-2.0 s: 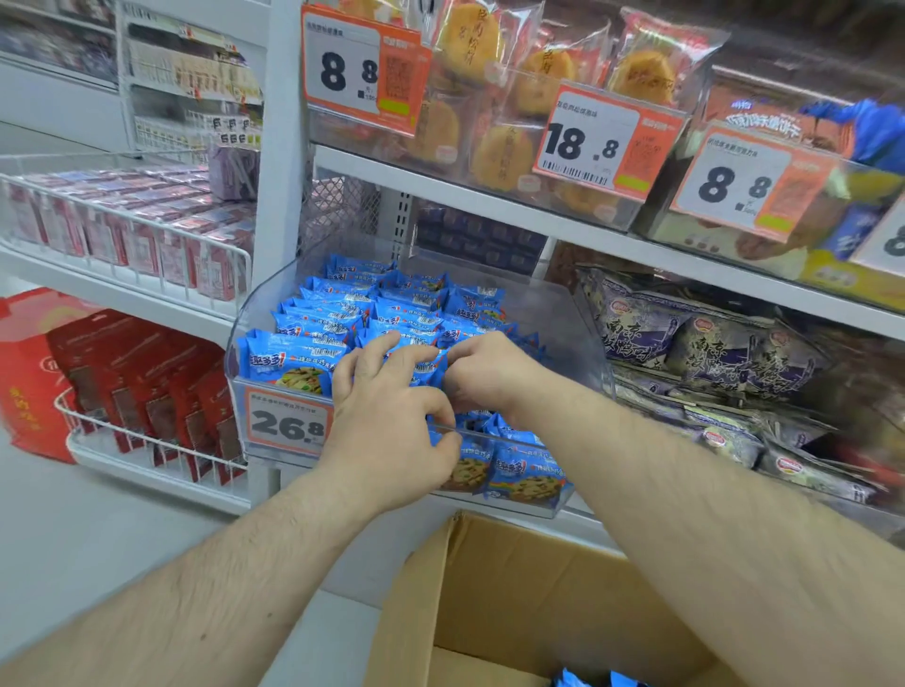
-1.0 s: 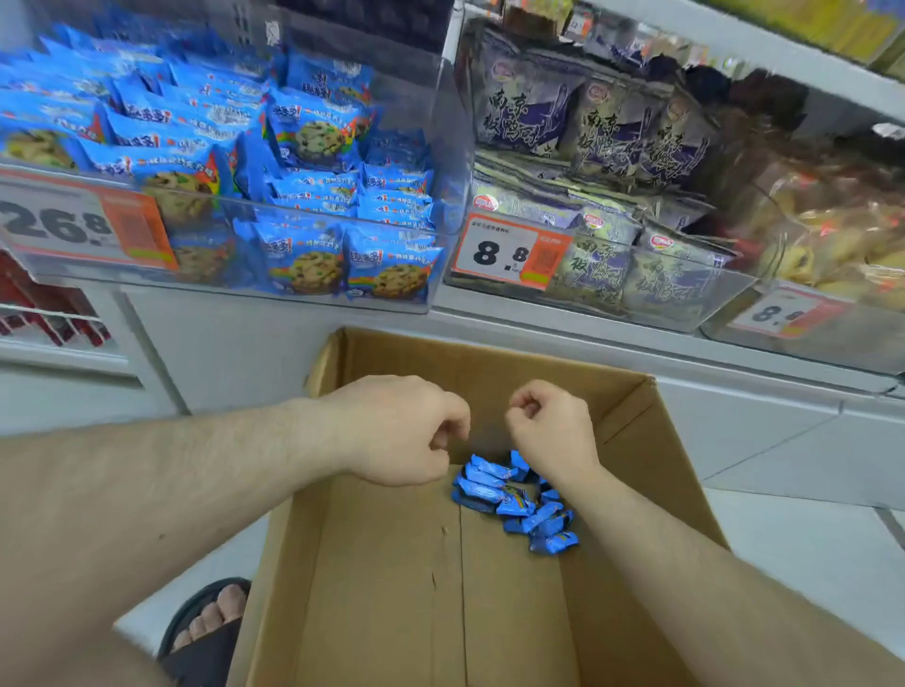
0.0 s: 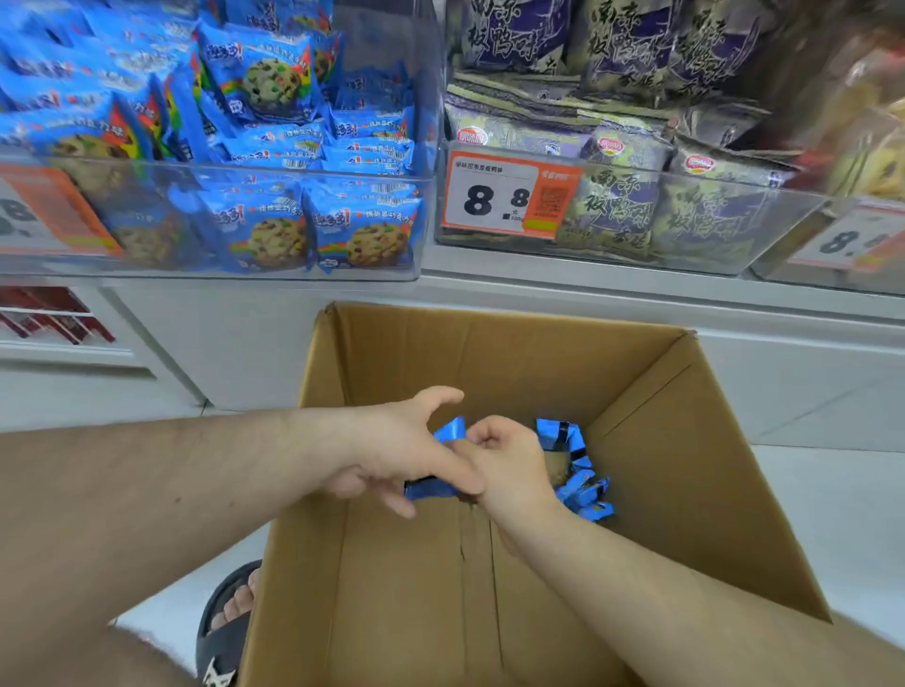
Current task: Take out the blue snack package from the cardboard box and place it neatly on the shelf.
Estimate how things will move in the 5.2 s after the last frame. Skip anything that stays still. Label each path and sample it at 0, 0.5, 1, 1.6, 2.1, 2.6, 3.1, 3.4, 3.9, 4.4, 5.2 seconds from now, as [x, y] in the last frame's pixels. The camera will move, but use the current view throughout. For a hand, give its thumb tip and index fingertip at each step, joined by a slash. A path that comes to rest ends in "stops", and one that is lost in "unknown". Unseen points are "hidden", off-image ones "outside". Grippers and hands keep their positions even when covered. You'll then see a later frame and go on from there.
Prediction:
blue cookie packets, small bunch: [441, 456] [428, 447] [415, 434] [406, 401] [179, 301] hidden outside [217, 35] [211, 67] [240, 61] [255, 54]
blue cookie packet: hidden [486, 493] [475, 484] [515, 368] [421, 350] [265, 213] [189, 68] [270, 84] [251, 108] [265, 96] [261, 105]
left hand: [486, 490]/[479, 404] [417, 464]/[433, 423] [400, 464]/[419, 421] [402, 414]/[425, 368] [428, 370]/[422, 281] [286, 290]/[290, 150] [210, 141]/outside [204, 144]/[220, 167] [203, 135]/[231, 181] [231, 156]/[231, 153] [456, 421]/[470, 376]
right hand: [445, 453]/[464, 455] [519, 472]/[519, 477] [490, 513]/[484, 485] [517, 396]/[531, 369] [416, 385]/[414, 309] [288, 313]/[321, 150] [173, 124]/[227, 84] [272, 104]/[306, 45] [238, 92]/[298, 87] [251, 126]/[293, 57] [525, 372]/[517, 380]

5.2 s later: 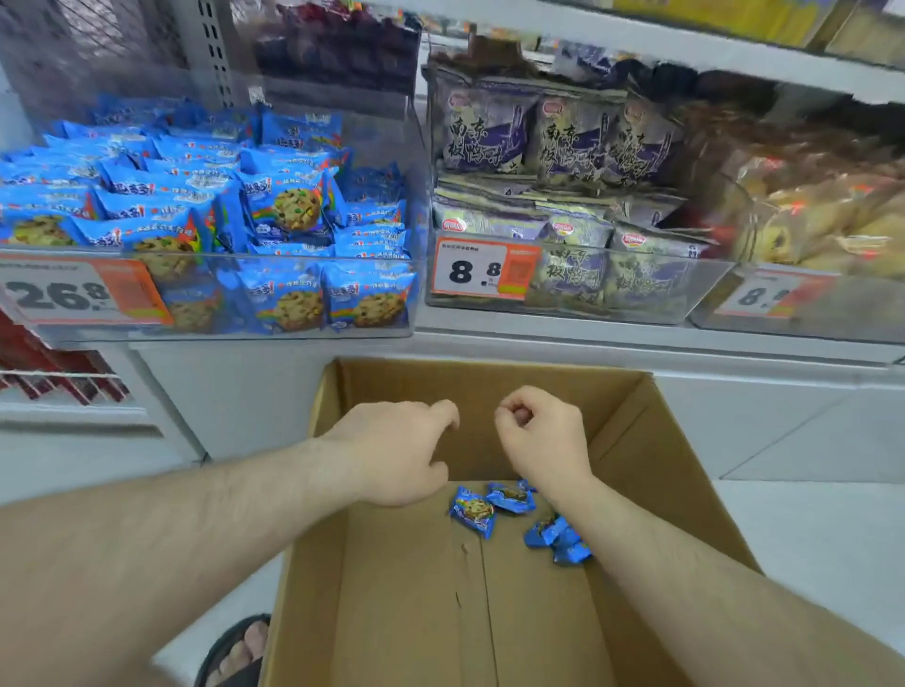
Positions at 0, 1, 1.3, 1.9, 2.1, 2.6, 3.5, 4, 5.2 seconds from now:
blue cookie packet: [472, 511] [472, 511] [473, 558] [438, 524] [429, 502] [418, 486] [391, 356] [348, 292] [277, 209]
blue cookie packet: [511, 497] [511, 497] [511, 497] [511, 497] [504, 499] [488, 503] [430, 384] [351, 302] [275, 223]
left hand: [448, 454]/[459, 415] [422, 478]/[431, 440] [428, 504]/[443, 463] [444, 531]/[463, 490] [433, 503]/[435, 475] [422, 486]/[423, 463] [411, 424]/[414, 350] [348, 345]/[347, 208] [241, 268]/[218, 188]
right hand: [507, 411]/[500, 418] [493, 525]/[486, 509] [476, 585]/[476, 533] [439, 513]/[404, 520] [457, 471]/[459, 487] [487, 523]/[495, 496] [434, 408]/[403, 337] [331, 341]/[316, 235] [255, 237]/[261, 168]

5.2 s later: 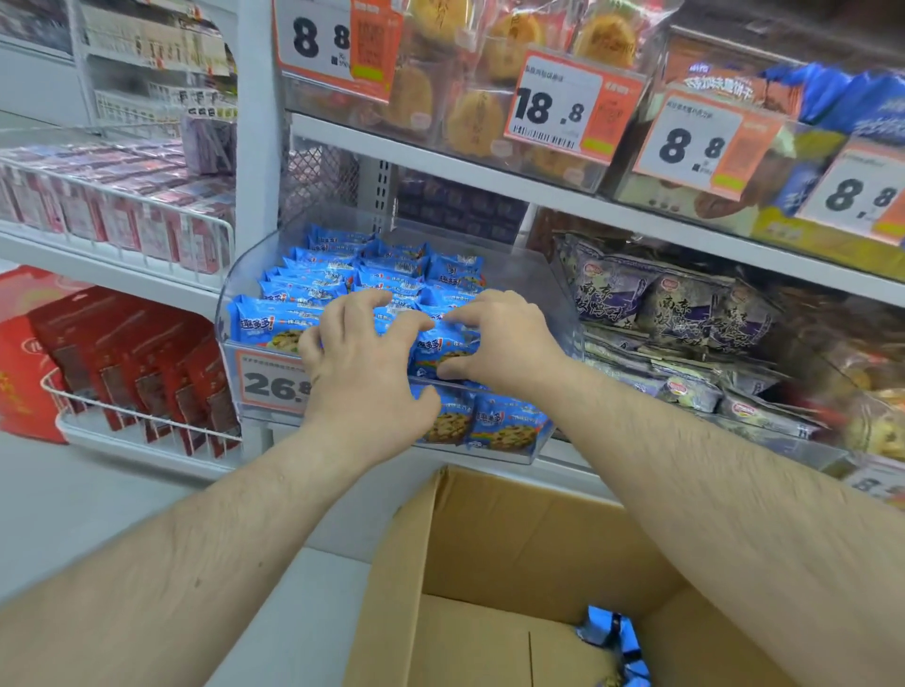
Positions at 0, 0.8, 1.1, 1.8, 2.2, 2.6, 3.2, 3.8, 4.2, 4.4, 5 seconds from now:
blue cookie packet: hidden outside outside [532, 596] [536, 612] [529, 596] [569, 544] [536, 488] [506, 385] [482, 335] [447, 345]
blue cookie packet: hidden hidden hidden outside outside [615, 686] [619, 582] [551, 514] [511, 408] [483, 354] [444, 367]
left hand: [426, 392]/[423, 327] [569, 632]/[586, 626] [560, 644]/[579, 638] [533, 592]/[542, 563] [537, 633]/[562, 597] [525, 618]/[559, 585] [609, 628]/[619, 537] [529, 543]/[568, 462] [482, 423]/[465, 342] [387, 358]/[398, 331] [412, 372]/[408, 332]
right hand: [432, 363]/[441, 309] outside outside/[608, 686] [562, 635]/[559, 608] outside outside/[622, 669] [591, 517]/[566, 547] [548, 554]/[561, 433] [509, 437]/[522, 377] [489, 373]/[495, 321] [441, 394]/[449, 335]

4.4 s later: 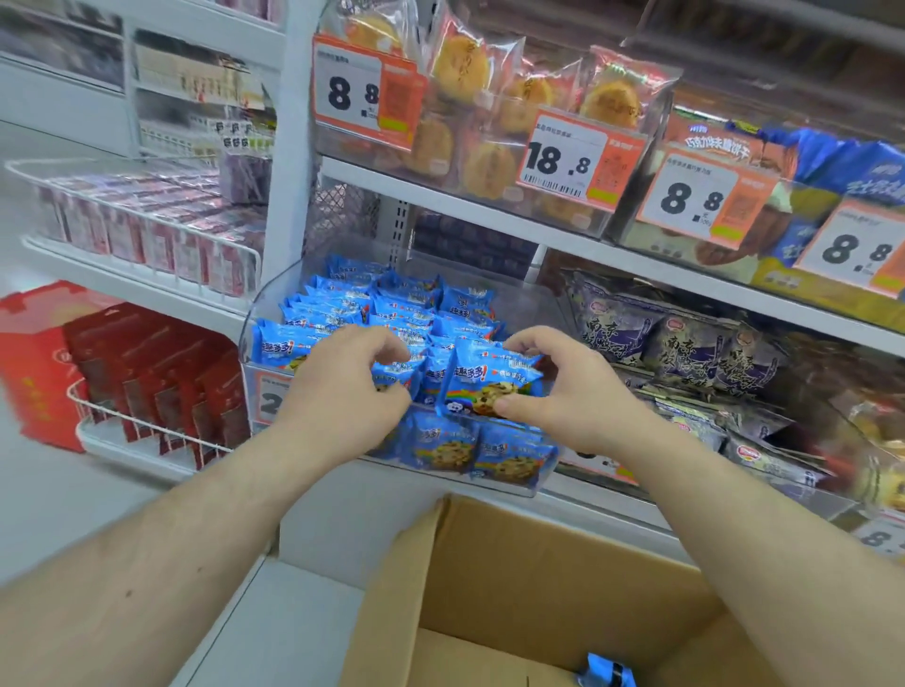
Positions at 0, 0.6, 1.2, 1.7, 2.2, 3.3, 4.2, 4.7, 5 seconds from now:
blue cookie packet: [489, 368] [456, 375] [458, 385] [454, 385] hidden hidden hidden hidden hidden
blue cookie packet: [489, 387] [452, 397] [456, 407] [446, 403] stops
blue cookie packet: outside outside outside outside outside [549, 634] [563, 579] [563, 538] [565, 534]
blue cookie packet: outside outside outside outside outside [631, 685] [629, 648] [667, 563] [654, 536]
left hand: [397, 386]/[409, 361] [420, 400]/[418, 362] [439, 431]/[452, 388] [578, 660]/[612, 639] outside [522, 667]/[545, 617] [547, 584]/[559, 549] [546, 536]/[556, 488] [545, 534]/[552, 481]
right hand: [494, 405]/[502, 355] [447, 423]/[458, 366] [452, 434]/[461, 410] [628, 677]/outside outside outside [654, 632]/[668, 660] [701, 539]/[700, 559] [669, 510]/[658, 502]

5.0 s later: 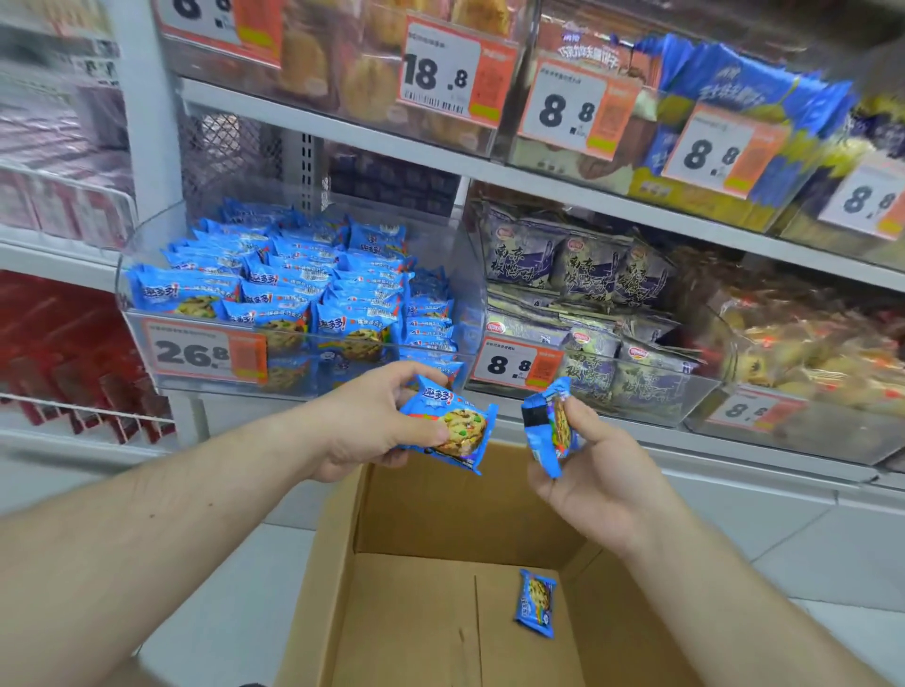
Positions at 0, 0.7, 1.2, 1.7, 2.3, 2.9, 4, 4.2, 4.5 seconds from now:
blue cookie packet: [451, 424] [433, 454] [436, 421] [424, 324] [405, 229] [411, 244] [428, 247] stops
blue cookie packet: [549, 426] [456, 447] [447, 414] [444, 340] [412, 236] [417, 252] [429, 260] stops
left hand: [448, 435]/[454, 389] [402, 493]/[462, 437] [446, 459]/[462, 391] [443, 381]/[436, 283] [415, 305]/[394, 265] [403, 309]/[393, 270] [490, 500]/[503, 488] [474, 511]/[485, 506] [452, 518]/[462, 521]
right hand: [554, 399]/[544, 393] [434, 444]/[454, 407] [454, 420]/[462, 349] [445, 383]/[438, 329] [445, 236]/[432, 213] [447, 246]/[438, 245] [544, 502]/[538, 504] [537, 580]/[537, 559] [510, 615]/[516, 594]

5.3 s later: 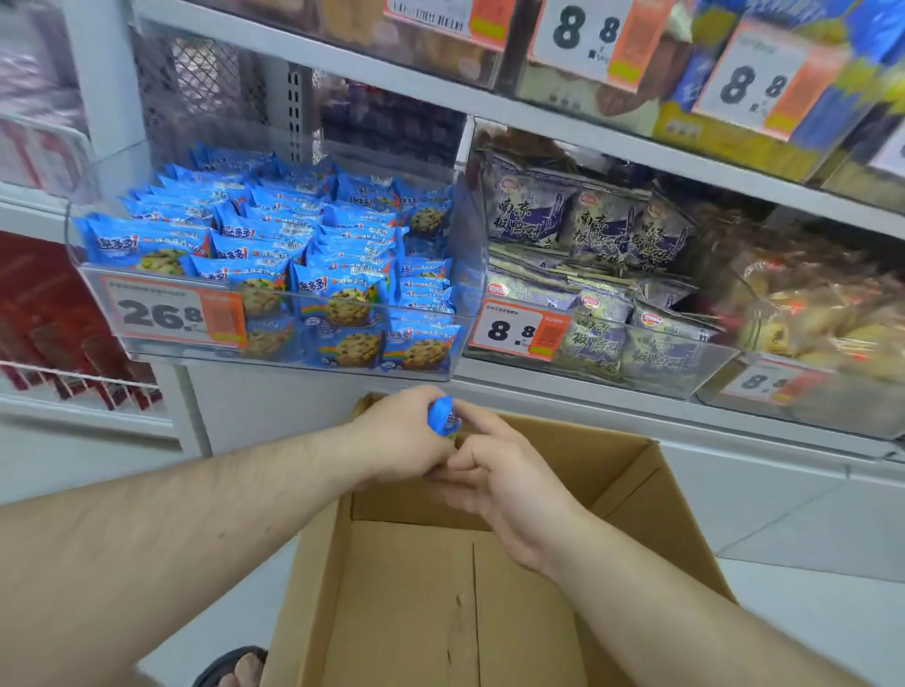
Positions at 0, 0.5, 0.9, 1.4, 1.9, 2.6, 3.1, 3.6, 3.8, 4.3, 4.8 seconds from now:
blue cookie packet: [443, 416] [392, 321] [391, 160] [390, 191] [405, 199] [389, 175] [388, 165] [388, 165] [388, 165] hidden hidden
left hand: [459, 453]/[461, 422] [427, 358]/[431, 322] [368, 287]/[365, 244] [370, 289]/[367, 282] [371, 290]/[368, 281] [313, 255]/[316, 235] [240, 226]/[192, 191] [238, 229]/[197, 198] [260, 218]/[228, 181] [285, 225]/[261, 199] [208, 223]/[208, 234]
right hand: [449, 469]/[424, 407] [425, 362]/[430, 313] [459, 191]/[449, 162] [435, 176]/[429, 166] [431, 198]/[430, 195] [388, 174]/[408, 190] [349, 192]/[376, 219] [325, 153]/[368, 202] [359, 162]/[380, 189] [270, 145]/[306, 181] [196, 165]/[240, 167]

